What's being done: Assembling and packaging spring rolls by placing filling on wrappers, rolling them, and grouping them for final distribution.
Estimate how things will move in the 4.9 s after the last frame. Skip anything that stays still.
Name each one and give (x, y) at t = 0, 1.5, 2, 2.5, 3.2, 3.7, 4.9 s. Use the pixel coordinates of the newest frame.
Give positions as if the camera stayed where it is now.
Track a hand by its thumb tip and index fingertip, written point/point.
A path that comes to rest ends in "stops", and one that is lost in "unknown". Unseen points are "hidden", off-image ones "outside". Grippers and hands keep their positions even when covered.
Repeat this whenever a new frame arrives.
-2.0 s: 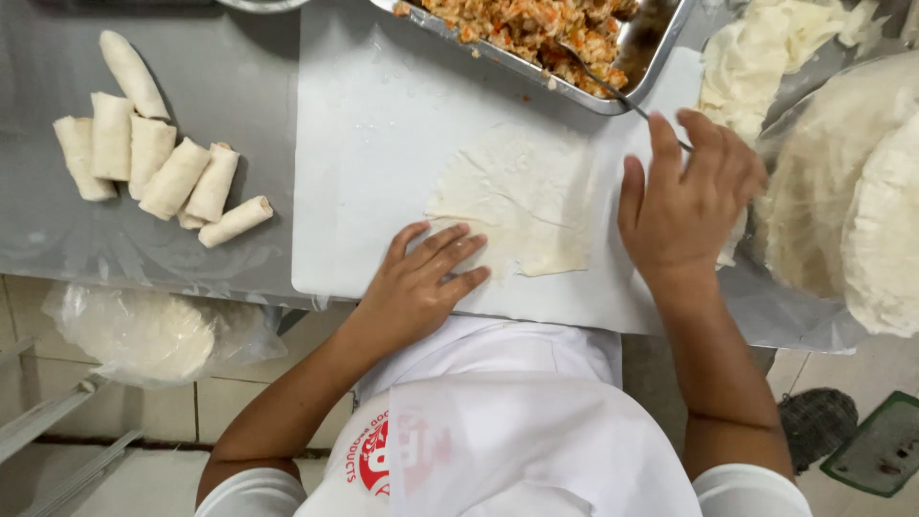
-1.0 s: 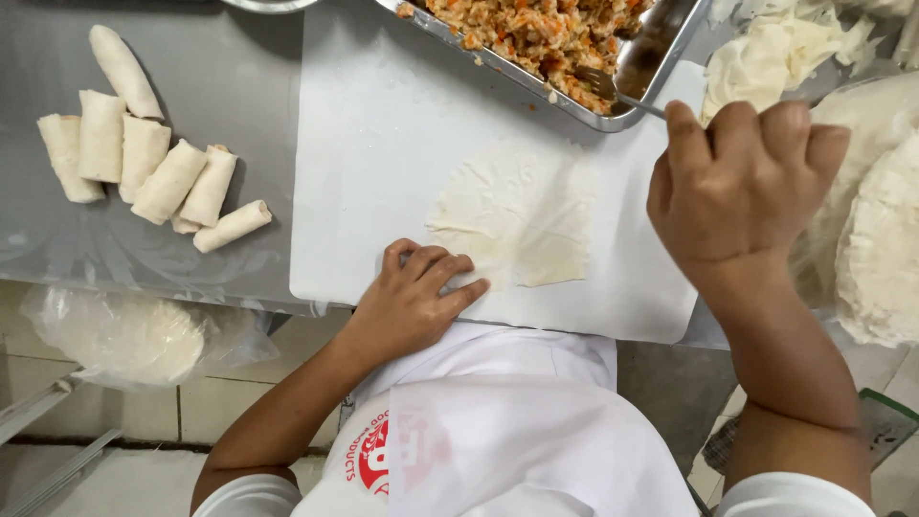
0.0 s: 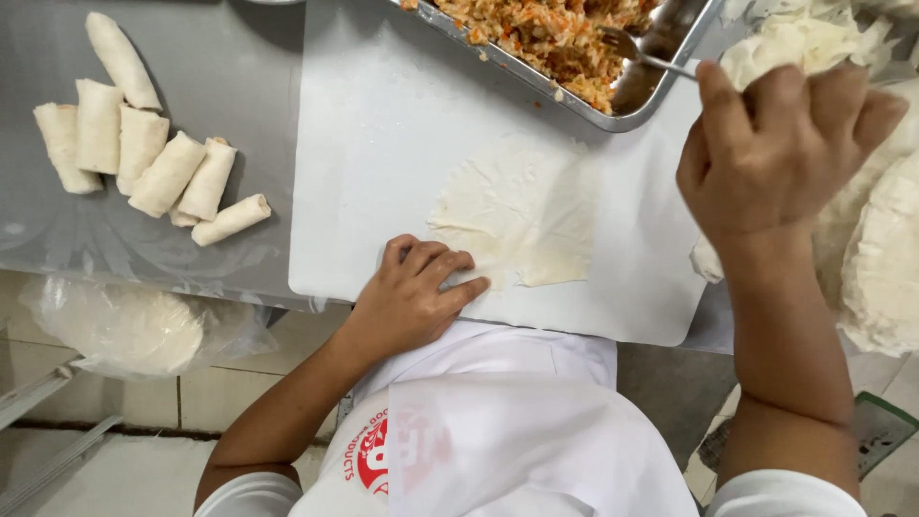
metal fork: (666, 65) (579, 255) (601, 252) (698, 60) (651, 98) (612, 217) (686, 86)
spring roll wrapper with filling: (517, 215) (517, 215) (517, 215) (517, 215) (517, 215) (517, 215) (546, 215)
left hand: (459, 279)/(483, 283) (487, 287)/(508, 290) (484, 286)/(523, 280) (506, 285)/(532, 282) (505, 285)/(532, 283) (493, 290)/(520, 285) (510, 244)/(518, 218)
right hand: (743, 76)/(707, 43) (656, 265)/(606, 251) (676, 267)/(633, 246) (775, 71)/(737, 40) (730, 121)/(692, 97) (678, 221)/(641, 206) (617, 247)/(631, 235)

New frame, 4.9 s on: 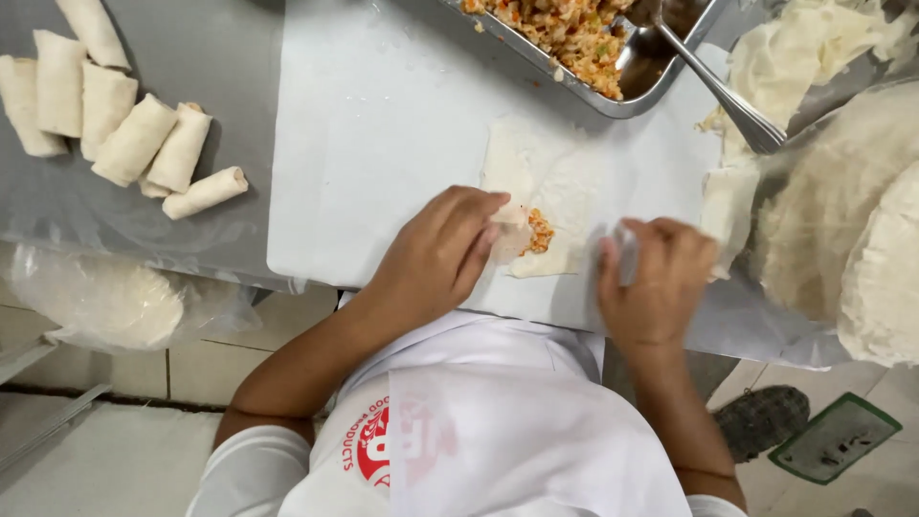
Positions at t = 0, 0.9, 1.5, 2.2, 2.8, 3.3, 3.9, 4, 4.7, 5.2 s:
spring roll wrapper with filling: (537, 201) (513, 190) (510, 201) (510, 196) (488, 178) (495, 154) (495, 154) (495, 154) (497, 188) (533, 154)
left hand: (499, 230)/(509, 203) (508, 227)/(488, 224) (487, 215)/(476, 223) (491, 225)/(503, 209) (493, 305)/(523, 250) (492, 293)/(520, 250) (471, 293)/(501, 262) (459, 280)/(497, 260) (493, 246)/(497, 237) (496, 170)/(493, 167)
right hand: (612, 238)/(628, 226) (522, 243)/(512, 233) (477, 96)/(458, 37) (370, 51)/outside (513, 267)/(508, 170) (356, 188)/(350, 106) (517, 217)/(531, 126) (514, 263)/(519, 171) (527, 251)/(518, 233) (542, 172)/(557, 155)

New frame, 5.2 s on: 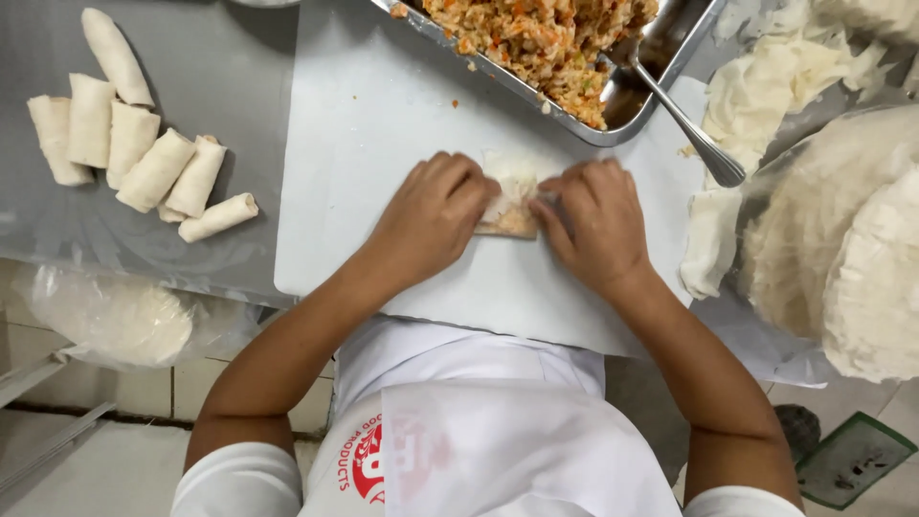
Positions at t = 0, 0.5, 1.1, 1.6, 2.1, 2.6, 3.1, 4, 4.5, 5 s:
spring roll wrapper with filling: (510, 201) (514, 197) (519, 192) (517, 187) (508, 169) (499, 221) (534, 232) (288, 186) (101, 114) (95, 132)
torn wrapper strip: (711, 241) (711, 241) (711, 241) (711, 241) (711, 241) (711, 241) (711, 241) (711, 241) (716, 232) (691, 248)
left hand: (488, 202)/(485, 200) (498, 227)/(498, 212) (504, 208)/(502, 192) (509, 189)/(494, 181) (506, 173)/(493, 163) (501, 228)/(485, 211) (532, 236)/(527, 222) (315, 192)/(297, 181) (208, 134)/(86, 82) (394, 187)/(386, 150)
right hand: (532, 203)/(546, 188) (514, 238)/(516, 219) (526, 191)/(529, 190) (529, 190)/(527, 171) (522, 188)/(519, 164) (508, 233)/(510, 217) (570, 238)/(570, 189) (555, 270)/(548, 236) (697, 252)/(739, 239) (737, 252)/(728, 241)

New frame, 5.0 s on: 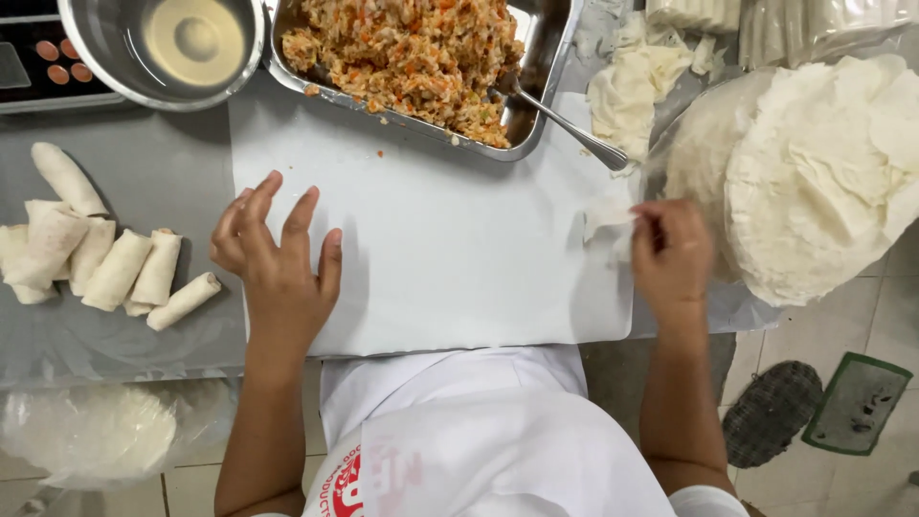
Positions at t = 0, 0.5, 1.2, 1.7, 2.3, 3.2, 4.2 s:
thin empty spring roll wrapper: (847, 161) (870, 137) outside (520, 277) (515, 226) (448, 247) (453, 250)
left hand: (328, 228)/(315, 198) (338, 227)/(326, 200) (357, 224)/(354, 198) (483, 259)/(497, 240) (406, 278)/(399, 267) (432, 269)/(435, 249) (436, 266)/(443, 259)
right hand: (648, 219)/(637, 212) (827, 154)/(860, 133) outside (603, 240)/(551, 240) (545, 242)/(543, 242) (466, 301)/(440, 247) (479, 283)/(462, 274)

